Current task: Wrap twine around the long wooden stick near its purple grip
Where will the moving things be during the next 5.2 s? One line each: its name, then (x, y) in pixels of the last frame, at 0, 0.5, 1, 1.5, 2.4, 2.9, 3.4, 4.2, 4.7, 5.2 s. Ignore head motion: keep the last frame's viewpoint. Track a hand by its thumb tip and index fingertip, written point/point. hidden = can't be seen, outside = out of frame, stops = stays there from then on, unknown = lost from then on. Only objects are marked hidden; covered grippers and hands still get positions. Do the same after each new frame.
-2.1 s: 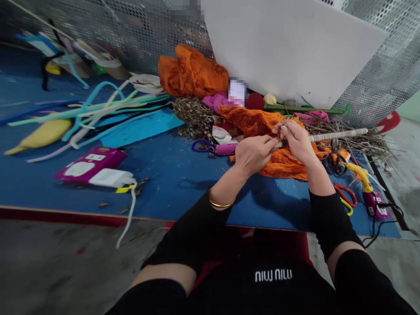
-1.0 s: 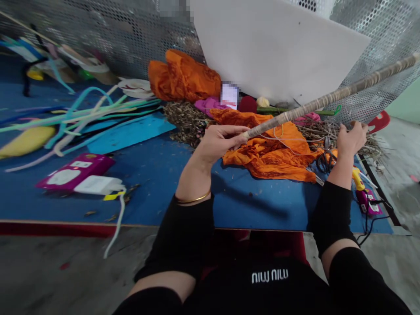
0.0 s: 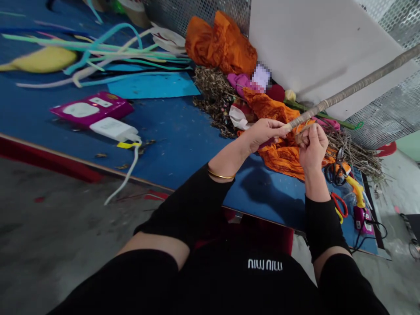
long wooden stick with purple grip: (331, 101) (330, 116) (321, 131) (316, 140) (310, 144) (320, 134) (334, 121) (331, 105) (331, 116) (326, 133)
bundle of twine: (303, 138) (300, 137) (306, 129) (300, 125) (306, 128) (368, 149) (349, 145) (298, 134) (299, 136) (304, 130)
left hand: (293, 132)/(290, 134) (290, 136)/(290, 138) (288, 139)/(288, 142) (286, 144)/(286, 143) (286, 141)/(291, 138) unknown
right hand: (313, 123)/(306, 138) (303, 127)/(296, 142) (311, 125)/(302, 135) (303, 125)/(299, 135) (317, 122)/(311, 132) (377, 138)/(374, 145) unknown

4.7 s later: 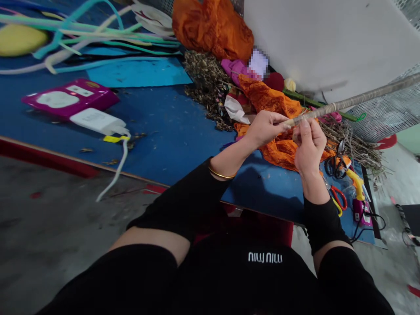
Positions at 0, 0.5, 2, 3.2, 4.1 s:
long wooden stick with purple grip: (335, 107) (328, 125) (320, 139) hidden (344, 86)
bundle of twine: (301, 128) (306, 121) (305, 120) (369, 145) (304, 120)
left hand: (293, 128)/(291, 131) (290, 133)/(289, 136) (286, 138)/(292, 134) unknown
right hand: (306, 120)/(297, 136) (310, 118)/(300, 127) (304, 116)/(301, 129) (368, 139)/(370, 144) (313, 118)/(303, 134)

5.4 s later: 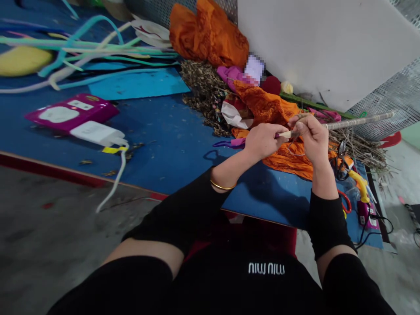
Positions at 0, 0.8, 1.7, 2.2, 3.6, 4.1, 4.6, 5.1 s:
long wooden stick with purple grip: (325, 128) (323, 137) (337, 127) (348, 120) (332, 102) (327, 119) (324, 136) (318, 137)
bundle of twine: (297, 122) (303, 118) (383, 146) (367, 143) (299, 129) (302, 121) (297, 122) (297, 125)
right hand: (298, 121)/(295, 133) (300, 119)/(299, 134) (399, 130)/(385, 140) (366, 132)/(367, 136) (307, 117)/(296, 134) (301, 123)/(293, 136) (296, 119)/(287, 130) (295, 118)/(291, 131)

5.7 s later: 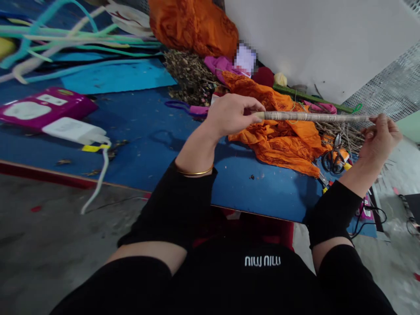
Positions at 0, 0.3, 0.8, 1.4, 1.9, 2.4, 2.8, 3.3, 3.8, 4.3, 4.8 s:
long wooden stick with purple grip: (299, 116) (298, 124) (317, 129) (326, 74) (321, 62) (323, 79) (333, 82) (333, 93) (339, 90) (329, 79) (342, 114)
bundle of twine: (371, 132) (368, 132) (367, 147) (325, 116) (293, 113) (292, 126) (295, 126) (295, 125) (297, 124) (296, 125) (306, 117)
left hand: (259, 119)/(264, 113) (250, 122)/(255, 119) (250, 127)/(256, 123) (272, 113)/(274, 109) (278, 109)/(278, 109) (281, 118)/(282, 121) (279, 122)/(281, 111) (278, 119)/(278, 113) (288, 126)/(280, 131) (285, 121)/(280, 120) (292, 137)/(292, 134)
right hand: (379, 116)/(374, 122) (368, 124)/(370, 129) (395, 125)/(383, 141) (324, 106)/(320, 110) (291, 115)/(283, 126) (301, 105)/(291, 119) (305, 108)/(298, 114) (297, 108)/(295, 109) (301, 105)/(297, 105) (311, 104)/(298, 113) (314, 104)/(305, 109)

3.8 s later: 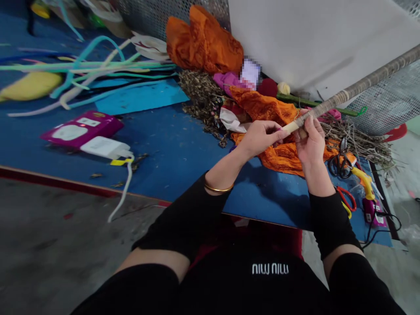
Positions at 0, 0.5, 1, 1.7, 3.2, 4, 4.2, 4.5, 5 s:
long wooden stick with purple grip: (341, 97) (331, 87) (346, 120) (330, 92) (317, 136) (296, 136) (291, 118) (290, 119) (317, 141)
bundle of twine: (302, 131) (300, 132) (310, 124) (298, 135) (291, 124) (298, 123) (339, 130) (367, 141) (371, 138)
left hand: (293, 134)/(285, 138) (290, 129)/(285, 128) (297, 144)/(297, 141) (286, 128)/(288, 121) (280, 144)/(281, 142) (275, 137)/(280, 133) (261, 123)/(263, 116) (254, 124)/(256, 120) (261, 138)/(264, 133)
right hand: (305, 113)/(301, 113) (314, 111)/(302, 121) (318, 111)/(309, 115) (314, 115)/(300, 127) (294, 122)/(283, 125) (298, 118)/(292, 128) (338, 121)/(332, 132) (364, 129)/(362, 139) (381, 126)/(371, 138)

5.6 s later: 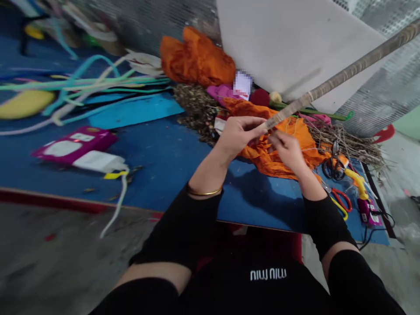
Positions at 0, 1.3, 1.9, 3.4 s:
long wooden stick with purple grip: (318, 92) (309, 125) (311, 136) (280, 127)
bundle of twine: (274, 140) (285, 127) (283, 128) (364, 137)
left hand: (270, 131)/(269, 127) (275, 142)/(272, 147) (273, 146)/(274, 144) (248, 132)/(251, 128)
right hand: (265, 136)/(266, 143) (282, 130)/(278, 142) (281, 129)/(276, 137) (365, 125)/(362, 133)

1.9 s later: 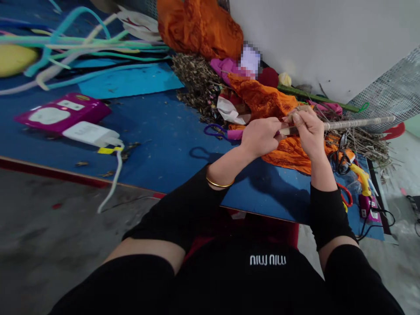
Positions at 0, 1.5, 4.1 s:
long wooden stick with purple grip: (323, 127) (290, 114) outside
bundle of twine: (295, 115) (380, 132) hidden
left hand: (280, 134)/(281, 133) (255, 116)/(258, 112) (264, 88)/(258, 83)
right hand: (293, 114)/(286, 124) (384, 120)/(378, 128) unknown

